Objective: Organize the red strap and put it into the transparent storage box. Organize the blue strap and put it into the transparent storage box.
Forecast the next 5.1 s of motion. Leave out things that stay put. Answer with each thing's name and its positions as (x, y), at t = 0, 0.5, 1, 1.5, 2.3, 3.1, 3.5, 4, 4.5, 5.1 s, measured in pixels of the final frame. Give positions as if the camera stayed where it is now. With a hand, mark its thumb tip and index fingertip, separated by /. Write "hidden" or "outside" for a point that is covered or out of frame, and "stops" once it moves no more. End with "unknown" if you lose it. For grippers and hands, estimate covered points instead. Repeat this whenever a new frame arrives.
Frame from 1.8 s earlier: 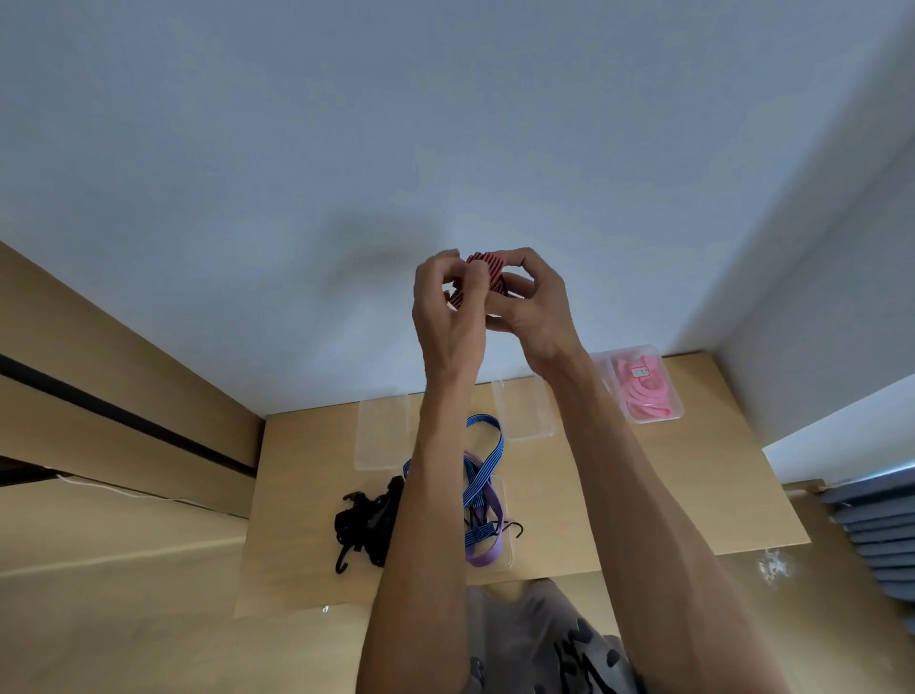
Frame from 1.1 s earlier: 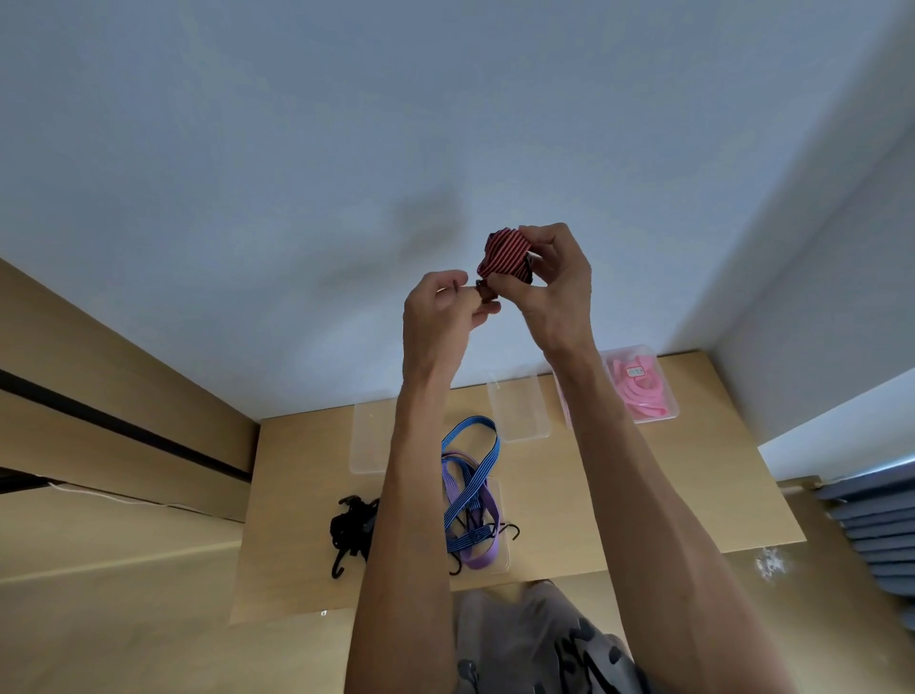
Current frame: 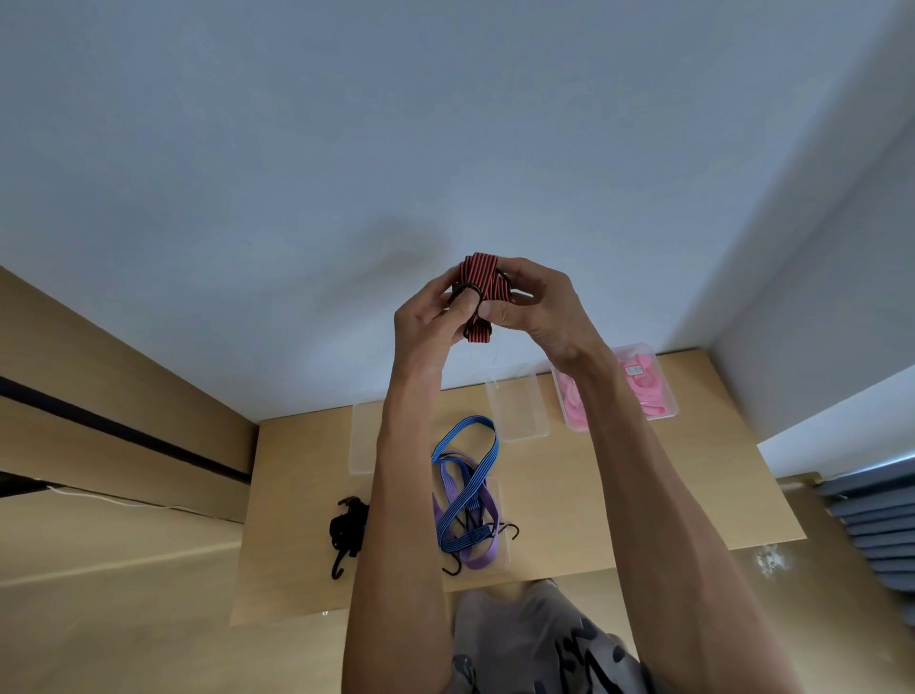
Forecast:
red and black striped strap: (482, 286) (526, 340) (522, 385) (512, 376) (507, 389) stops
blue striped strap: (473, 484) (473, 484) (473, 484) (473, 484) (473, 484) (473, 484) (473, 484) (473, 484) (468, 461) (466, 468)
left hand: (468, 295)/(464, 270) (513, 356)/(510, 338) (519, 395)/(512, 389) (503, 382)/(502, 375) (500, 393)/(498, 381) (499, 391)/(498, 380) (495, 384)/(497, 378) (462, 440)/(461, 425) (434, 470)/(437, 454) (455, 514)/(462, 501)
right hand: (482, 304)/(482, 267) (531, 343)/(534, 320) (530, 377)/(541, 373) (518, 368)/(525, 373) (520, 384)/(523, 378) (517, 400)/(517, 382) (518, 403)/(517, 383) (509, 427)/(506, 413) (484, 494)/(483, 479) (510, 540)/(508, 530)

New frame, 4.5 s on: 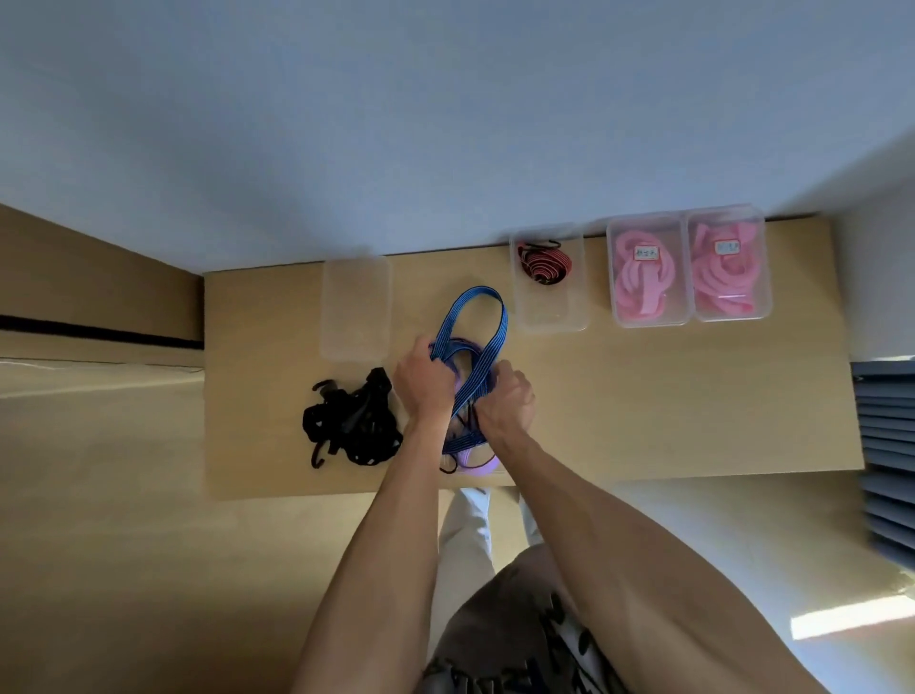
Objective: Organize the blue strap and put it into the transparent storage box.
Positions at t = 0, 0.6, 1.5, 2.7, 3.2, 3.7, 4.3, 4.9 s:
blue striped strap: (476, 358) (473, 366) (455, 337) (646, 294) (645, 265) (552, 201) (536, 211) (532, 43)
left hand: (431, 365)/(436, 343) (455, 420)/(465, 404) (485, 373)/(492, 380) (538, 94)/(559, 65) (595, 68)/(595, 14) (545, 21)/outside outside outside
right hand: (493, 399)/(493, 378) (519, 451)/(517, 437) (537, 422)/(535, 401) (683, 59)/(717, 4) (637, 92)/(642, 30) (679, 38)/outside outside (498, 74)/outside

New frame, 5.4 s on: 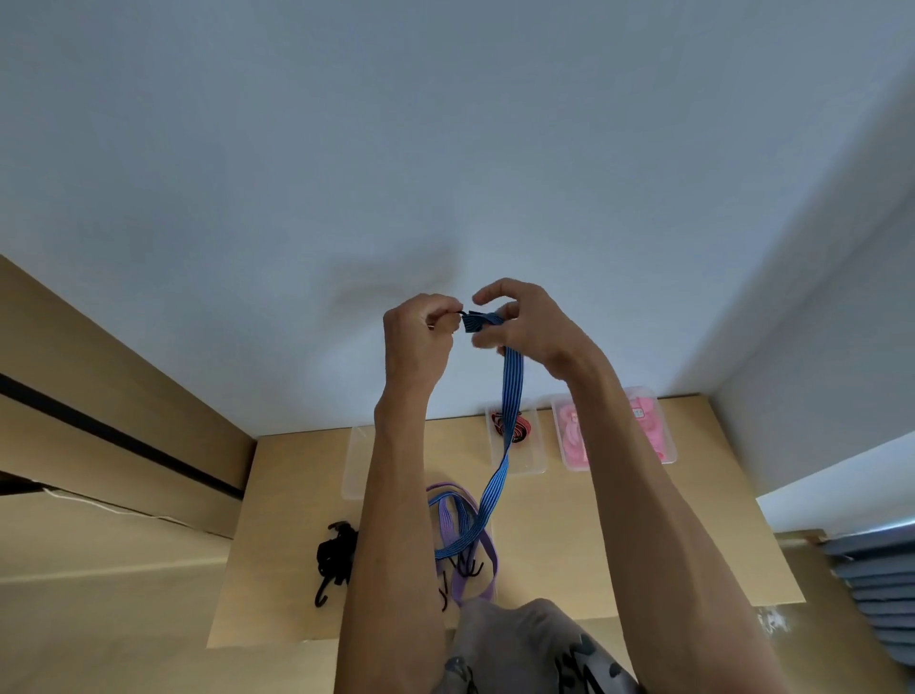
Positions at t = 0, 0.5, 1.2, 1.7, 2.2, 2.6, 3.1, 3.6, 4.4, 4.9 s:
blue striped strap: (510, 375) (497, 381) (487, 349) (486, 351) (491, 346) (475, 334) (460, 331) (453, 345) (469, 350) (496, 336)
left hand: (448, 316)/(459, 307) (445, 304)/(448, 312) (455, 289)/(469, 298) (458, 320)/(448, 294) (447, 296)/(461, 319) (456, 319)/(452, 306) (439, 297)/(439, 320) (443, 356)/(443, 334) (461, 344)/(456, 335) (486, 339)/(480, 333)
right hand: (483, 338)/(477, 310) (469, 325)/(466, 319) (483, 304)/(488, 285) (484, 315)/(480, 292) (494, 328)/(487, 315) (480, 329)/(470, 311) (479, 330)/(470, 317) (464, 341)/(463, 323) (476, 349)/(468, 335) (505, 346)/(500, 327)

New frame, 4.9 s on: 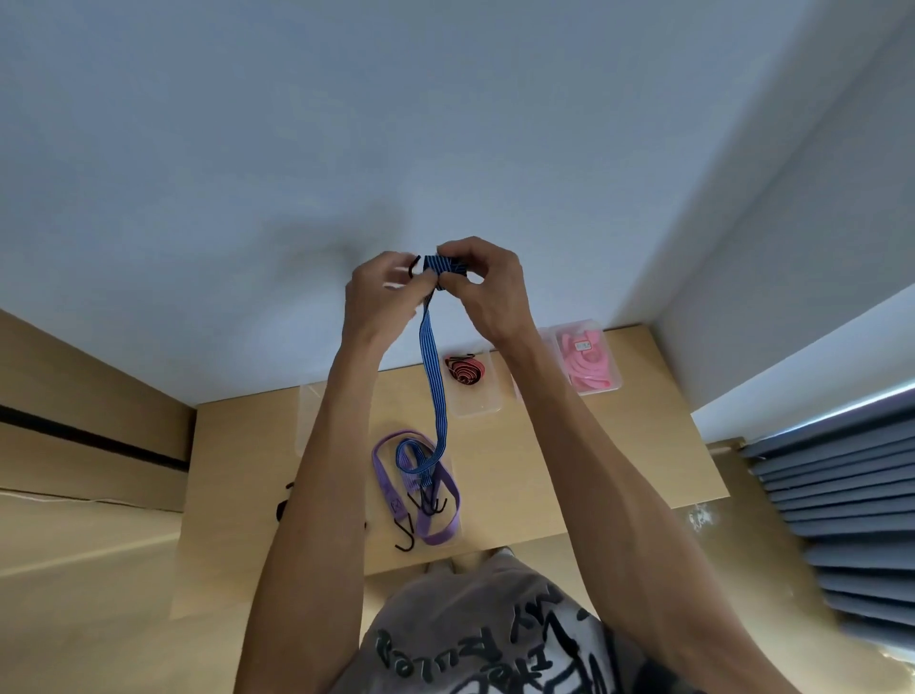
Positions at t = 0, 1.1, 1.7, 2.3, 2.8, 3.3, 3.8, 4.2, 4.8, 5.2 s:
blue striped strap: (440, 269) (430, 264) (428, 269) (413, 270) (423, 264) (417, 271) (415, 271) (417, 268) (415, 257) (419, 261)
left hand: (431, 272)/(424, 268) (409, 253)/(420, 263) (422, 279)/(423, 273) (398, 262)/(406, 267) (411, 275)/(418, 248) (409, 274)/(410, 265) (409, 287)/(403, 254) (411, 280)/(416, 280) (417, 278)/(403, 244) (407, 250)/(414, 268)
right hand: (451, 279)/(444, 260) (443, 263)/(437, 251) (436, 284)/(438, 247) (440, 291)/(431, 276) (442, 268)/(434, 264) (430, 268)/(431, 272) (434, 271)/(428, 254) (429, 272)/(439, 252) (434, 259)/(427, 243) (418, 280)/(432, 238)

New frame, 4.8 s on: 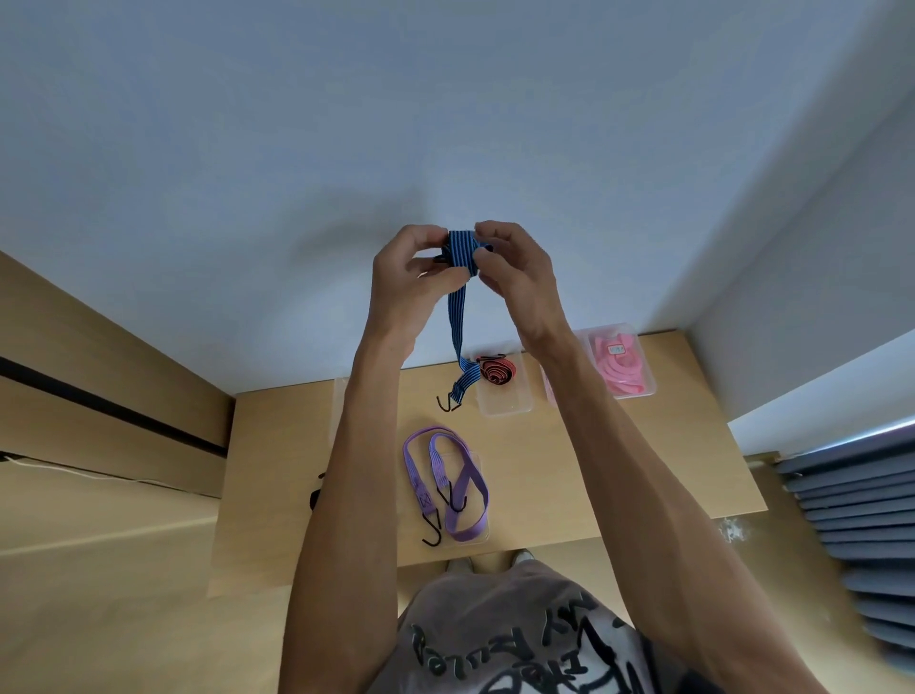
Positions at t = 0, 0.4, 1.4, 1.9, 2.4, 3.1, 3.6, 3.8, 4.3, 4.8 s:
blue striped strap: (462, 253) (465, 258) (467, 245) (466, 245) (473, 257) (456, 269) (461, 257) (465, 259) (458, 266) (452, 285)
left hand: (464, 274)/(450, 241) (455, 247)/(459, 265) (452, 261)/(461, 255) (445, 249)/(453, 237) (443, 271)/(449, 272) (432, 244)/(451, 271) (475, 286)/(458, 248) (441, 255)/(451, 259) (444, 246)/(448, 251) (447, 266)/(449, 274)
right hand: (481, 256)/(474, 240) (464, 276)/(478, 236) (467, 260)/(475, 227) (465, 269)/(470, 223) (475, 279)/(481, 242) (472, 292)/(469, 244) (467, 255)/(469, 248) (463, 273)/(479, 240) (465, 281)/(473, 242) (469, 296)/(460, 266)

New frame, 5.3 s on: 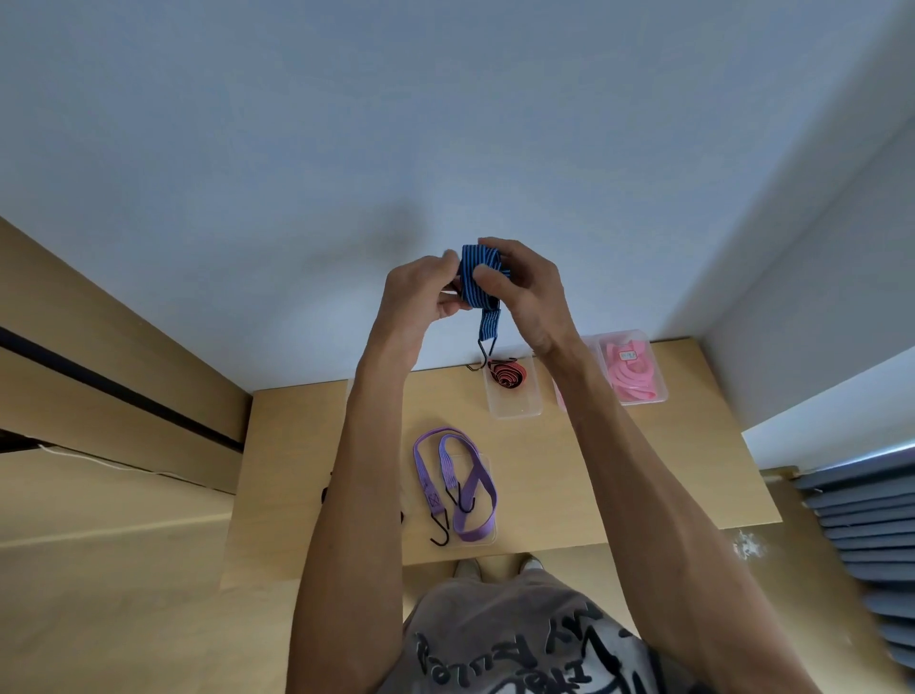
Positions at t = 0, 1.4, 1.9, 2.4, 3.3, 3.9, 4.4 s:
blue striped strap: (480, 276) (482, 289) (471, 271) (444, 283) (465, 297) (487, 335) (490, 330)
left hand: (454, 262)/(466, 276) (448, 283)/(460, 291) (445, 268)/(453, 280) (424, 279)/(427, 292) (443, 295)/(446, 299) (460, 331)/(477, 331) (447, 299)/(481, 325)
right hand: (480, 269)/(478, 248) (471, 254)/(497, 293) (479, 279)/(469, 267) (477, 327)/(473, 307) (492, 312)/(465, 280) (489, 293)/(488, 300) (514, 291)/(502, 282)

